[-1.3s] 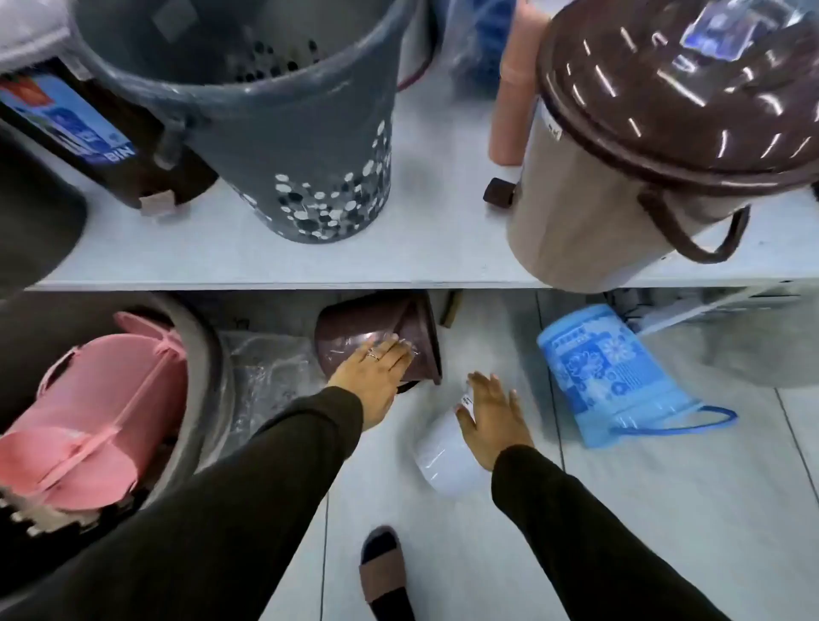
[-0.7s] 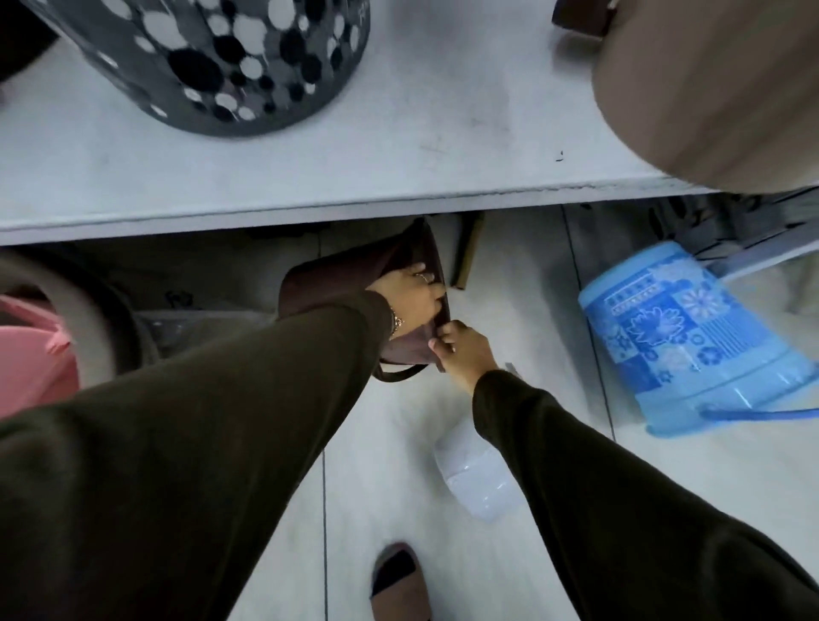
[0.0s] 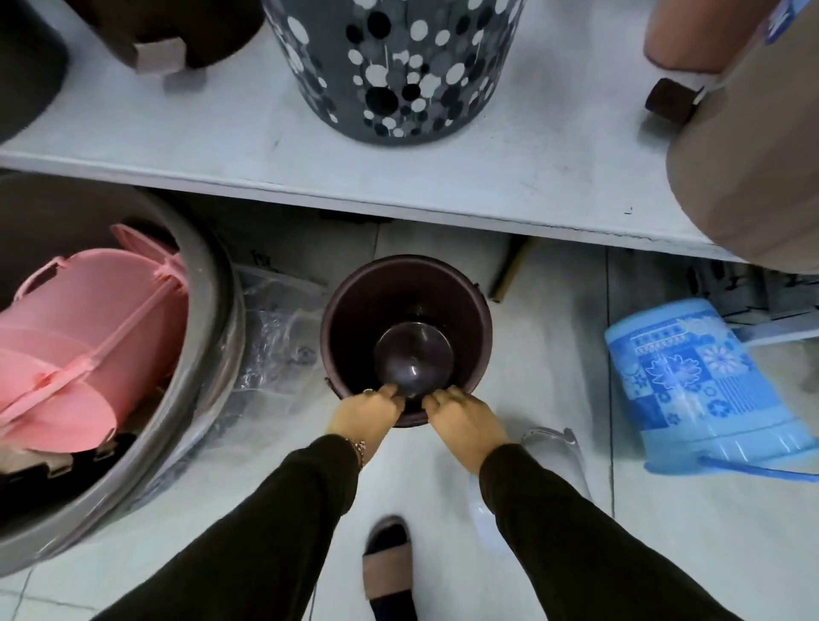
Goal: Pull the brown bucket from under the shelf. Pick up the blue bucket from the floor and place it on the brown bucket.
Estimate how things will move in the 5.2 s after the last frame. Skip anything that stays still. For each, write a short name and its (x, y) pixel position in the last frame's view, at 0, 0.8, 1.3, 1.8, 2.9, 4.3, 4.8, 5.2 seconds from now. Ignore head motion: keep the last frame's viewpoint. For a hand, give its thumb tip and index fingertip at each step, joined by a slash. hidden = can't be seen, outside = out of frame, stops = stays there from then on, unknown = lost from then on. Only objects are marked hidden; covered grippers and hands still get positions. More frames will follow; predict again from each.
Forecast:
dark brown bucket: (406, 338) (381, 336) stops
blue patterned bucket: (701, 388) (701, 388) (733, 412) (796, 422) (792, 442) outside (681, 445) (419, 349)
small white bucket: (544, 471) (544, 471) (544, 471) (544, 471) (546, 492) (554, 552) stops
left hand: (376, 411)/(394, 401) (649, 502)/(646, 455) (696, 486)/(668, 450) (731, 439)/(702, 413) (514, 555)/(529, 554) (758, 526)/(722, 490) (615, 587)/(549, 527) (398, 466)/(377, 440)
right hand: (457, 445)/(443, 429) (774, 512)/(785, 435) outside outside (596, 596)/(570, 578) outside (795, 563)/outside (513, 432)/(556, 408)

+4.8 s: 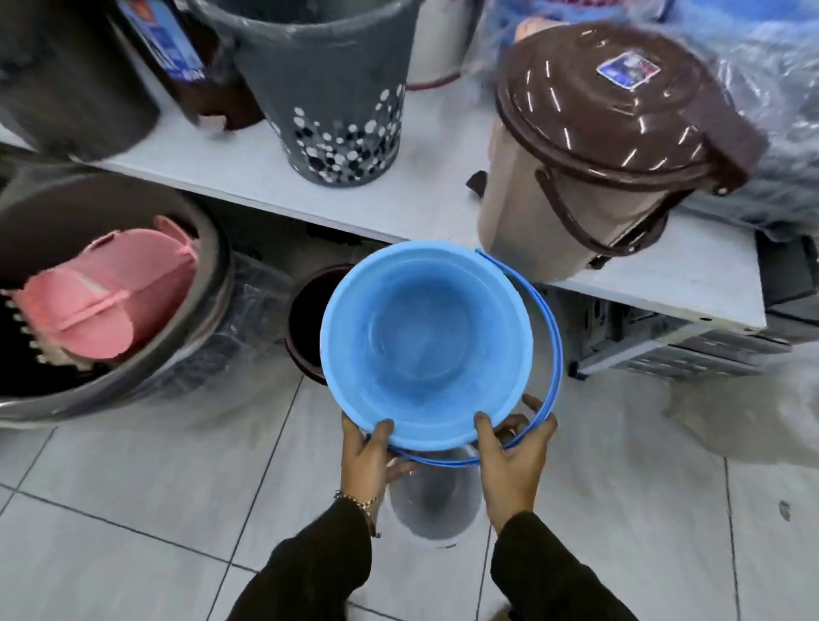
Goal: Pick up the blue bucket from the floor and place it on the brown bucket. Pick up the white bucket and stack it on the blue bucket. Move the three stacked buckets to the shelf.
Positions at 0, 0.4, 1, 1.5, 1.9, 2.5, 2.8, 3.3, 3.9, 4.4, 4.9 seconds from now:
dark brown bucket: (310, 320) (310, 320) (310, 320) (310, 320) (310, 320) (310, 320) (310, 320) (310, 320) (323, 483) (195, 526) outside
blue patterned bucket: (426, 344) (324, 300) (331, 354) (335, 360) (335, 360) (335, 360) (335, 360) (335, 360) (306, 388) outside hidden
small white bucket: (436, 497) (436, 497) (436, 497) (434, 484) (452, 486) (353, 352) (327, 357) (336, 369) (318, 390) (72, 342) hidden
left hand: (384, 414)/(363, 389) (299, 366)/(293, 356) (310, 397)/(298, 388) (376, 497)/(366, 499) (410, 522)/(403, 498) (313, 407)/(292, 382) (292, 388)/(262, 368) (302, 390)/(287, 391) (269, 422)/(257, 411) outside unknown
right hand: (472, 409)/(512, 390) (368, 353)/(396, 343) (369, 407)/(390, 401) (451, 509)/(480, 497) (473, 533)/(501, 503) (391, 391)/(419, 366) (354, 386)/(379, 364) (359, 387)/(427, 382) (345, 428)/(387, 426) (73, 514)/(275, 461) unknown

